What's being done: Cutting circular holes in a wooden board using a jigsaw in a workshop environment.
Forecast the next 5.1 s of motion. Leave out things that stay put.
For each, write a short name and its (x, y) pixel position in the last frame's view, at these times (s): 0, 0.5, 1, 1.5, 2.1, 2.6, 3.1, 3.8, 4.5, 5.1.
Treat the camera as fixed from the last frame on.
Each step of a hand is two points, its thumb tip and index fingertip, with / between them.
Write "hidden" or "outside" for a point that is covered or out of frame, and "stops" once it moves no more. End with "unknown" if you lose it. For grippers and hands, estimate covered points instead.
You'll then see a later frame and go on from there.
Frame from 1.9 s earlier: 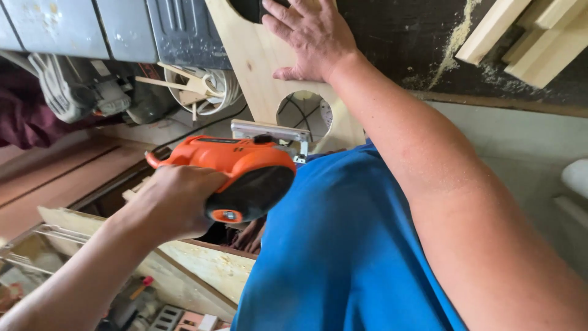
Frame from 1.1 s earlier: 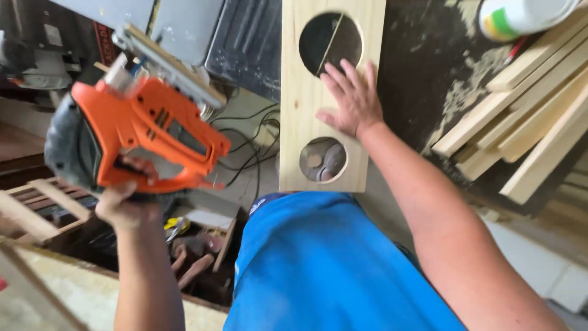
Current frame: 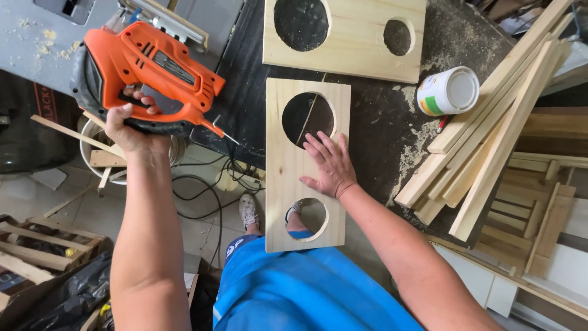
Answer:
orange and black jigsaw: (145, 69) (161, 64) (177, 88) stops
wooden board with two round holes: (306, 164) (306, 164) (315, 163) (317, 194) (299, 288) (421, 247) (533, 167) (473, 124) (349, 74) outside
wooden board with two round holes: (347, 32) (347, 32) (347, 32) (347, 32) (347, 32) (347, 32) (347, 32) outside (195, 243) (204, 266)
left hand: (129, 104)/(127, 90) (135, 87)/(142, 102) (270, 219)/(260, 211) (267, 250)/(265, 237) (238, 289)/(238, 272) (284, 239)/(288, 227) (328, 97)/(328, 64) (276, 41)/(285, 74) outside/(239, 291) outside/(229, 303)
right hand: (299, 178)/(304, 143) (301, 178)/(306, 143) (340, 155)/(346, 135) (345, 194)/(337, 184) (361, 238)/(333, 223) (459, 199)/(442, 184) (545, 176)/(522, 168) (492, 114)/(466, 112) (379, 40)/(385, 48) (334, 202)/(305, 195)

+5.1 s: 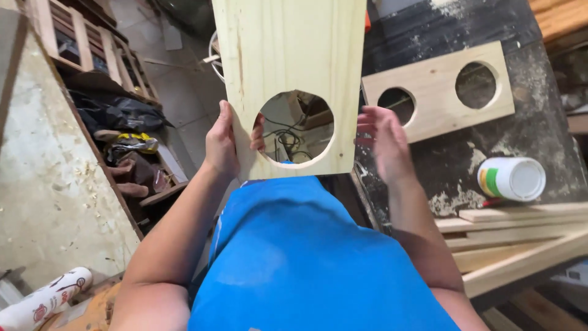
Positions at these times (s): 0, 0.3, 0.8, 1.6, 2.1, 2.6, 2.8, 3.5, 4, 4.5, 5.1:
wooden board with two round holes: (292, 60) (293, 67) (283, 77) (317, 101) (332, 114) (365, 115) (368, 114) (383, 113) (397, 110) (394, 102) (385, 110)
left hand: (222, 100)/(265, 120) (224, 102)/(266, 125) (221, 101)/(250, 129) (244, 122)/(268, 142) (260, 122)/(271, 145) (278, 156)/(266, 159) (281, 158)/(271, 159) (293, 165)/(282, 153) (299, 166)/(288, 152) (294, 178)/(289, 161) (296, 174)/(292, 159)
right hand: (391, 114)/(367, 109) (351, 131)/(349, 122) (344, 150)/(346, 137) (337, 154)/(369, 146) (362, 149)/(366, 143) (395, 151)/(394, 145) (396, 152)/(394, 146) (404, 153)/(400, 149) (407, 155)/(414, 143) (406, 156)/(415, 144) (393, 157)/(397, 146)

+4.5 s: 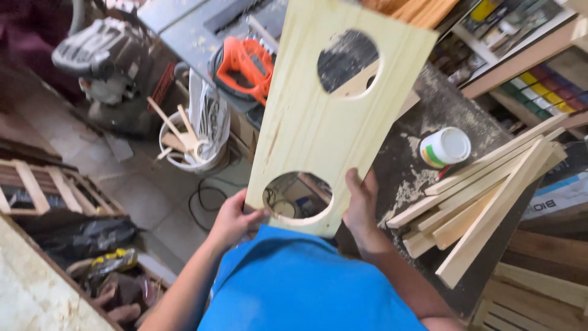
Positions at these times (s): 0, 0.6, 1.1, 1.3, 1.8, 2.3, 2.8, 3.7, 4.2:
wooden board with two round holes: (372, 92) (372, 92) (372, 92) (363, 108) (377, 102) (378, 114) stops
wooden board with two round holes: (322, 129) (316, 136) (281, 142) (249, 141) (245, 144) (285, 135) (317, 182) (325, 178) (333, 174)
left hand: (275, 220)/(266, 209) (276, 217)/(268, 206) (267, 195)/(252, 189) (244, 193)/(229, 194) (248, 188)/(233, 192) (285, 185)/(269, 176) (259, 187)/(256, 186) (262, 181)/(259, 182) (268, 183)/(266, 184)
right hand: (352, 164)/(356, 152) (341, 167)/(341, 159) (334, 159)/(322, 157) (313, 167)/(327, 148) (357, 163)/(356, 148) (334, 141)/(330, 142) (337, 152)/(347, 164) (335, 187)/(345, 161) (361, 175)/(368, 165)

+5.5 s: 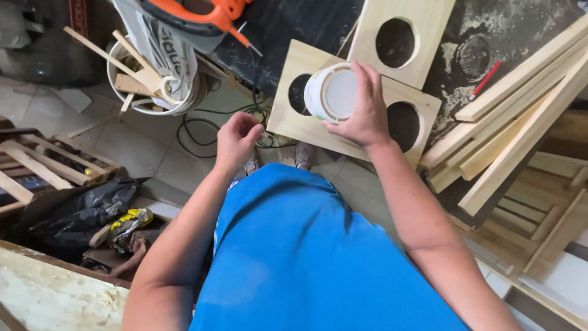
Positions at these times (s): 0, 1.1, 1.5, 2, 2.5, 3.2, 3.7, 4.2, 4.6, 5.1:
wooden board with two round holes: (354, 112) (354, 112) (354, 112) (354, 112) (354, 112) (354, 112) (354, 112) (357, 106) (342, 136) (327, 93)
white tub with green and yellow label: (333, 93) (320, 91) (315, 93) (308, 95) (314, 91) (315, 91) (317, 95) (323, 95) (302, 139) (285, 153)
left hand: (261, 126)/(258, 127) (288, 120)/(290, 73) (289, 117)/(286, 76) (291, 113)/(284, 78) (287, 119)/(276, 87) (289, 119)/(280, 93) (288, 119)/(280, 94) (301, 59)/(307, 37) (278, 93)/(278, 90) (235, 109)/(242, 111)
right hand: (325, 123)/(354, 63) (305, 119)/(341, 67) (307, 118)/(337, 75) (310, 120)/(335, 79) (300, 124)/(333, 46) (300, 114)/(313, 54) (302, 117)/(312, 56) (350, 160)/(346, 167) (335, 165)/(335, 164) (341, 138)/(341, 131)

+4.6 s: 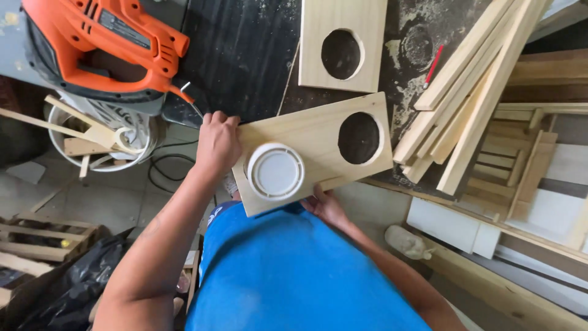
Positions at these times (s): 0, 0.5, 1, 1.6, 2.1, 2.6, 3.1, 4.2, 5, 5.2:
wooden board with two round holes: (345, 28) (345, 28) (354, 13) (378, 35) stops
wooden board with two round holes: (314, 152) (288, 120) (250, 93) (273, 76) stops
white tub with green and yellow label: (276, 171) (262, 197) (254, 168) (291, 129) stops
red pencil: (435, 64) (435, 64) (435, 64) (435, 64) (435, 64) (435, 64) (435, 64) (435, 64) (440, 50) (450, 52)
left hand: (239, 132)/(238, 128) (199, 170)/(207, 167) (195, 175)/(205, 171) (239, 146)/(233, 142) (275, 156)/(258, 122) (275, 155)/(259, 123) (271, 165)/(248, 134) (271, 171)/(254, 131) (274, 206)/(269, 205) (303, 213)/(301, 213)
right hand: (314, 184)/(315, 182) (313, 160)/(312, 151) (343, 90)/(347, 77) (297, 161)/(308, 117) (294, 159)/(305, 117) (293, 159)/(306, 119) (296, 159)/(310, 124) (288, 170)/(308, 121) (429, 75)/(434, 71) (432, 76)/(434, 79)

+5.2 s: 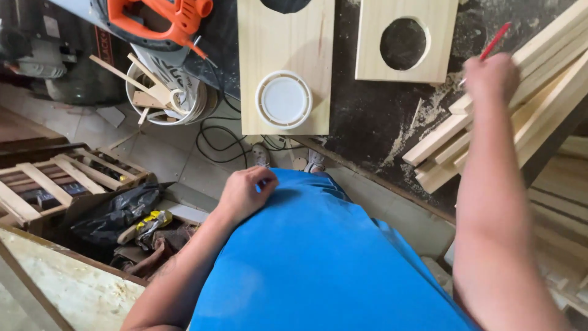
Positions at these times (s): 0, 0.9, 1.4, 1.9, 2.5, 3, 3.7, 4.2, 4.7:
red pencil: (492, 44) (264, 144) (261, 134) (262, 132) (258, 128) (258, 123) (277, 71) hidden hidden
left hand: (277, 182)/(276, 183) (267, 152)/(271, 143) (265, 143)/(272, 136) (264, 144)/(269, 138) (259, 136)/(266, 132) (253, 125)/(258, 124) (262, 65)/(269, 71) (320, 97)/(313, 97) (312, 79)/(301, 76)
right hand: (465, 71)/(468, 75) (283, 130)/(276, 114) (282, 128)/(275, 116) (282, 128)/(274, 116) (282, 128)/(275, 117) (287, 128)/(275, 117) stops

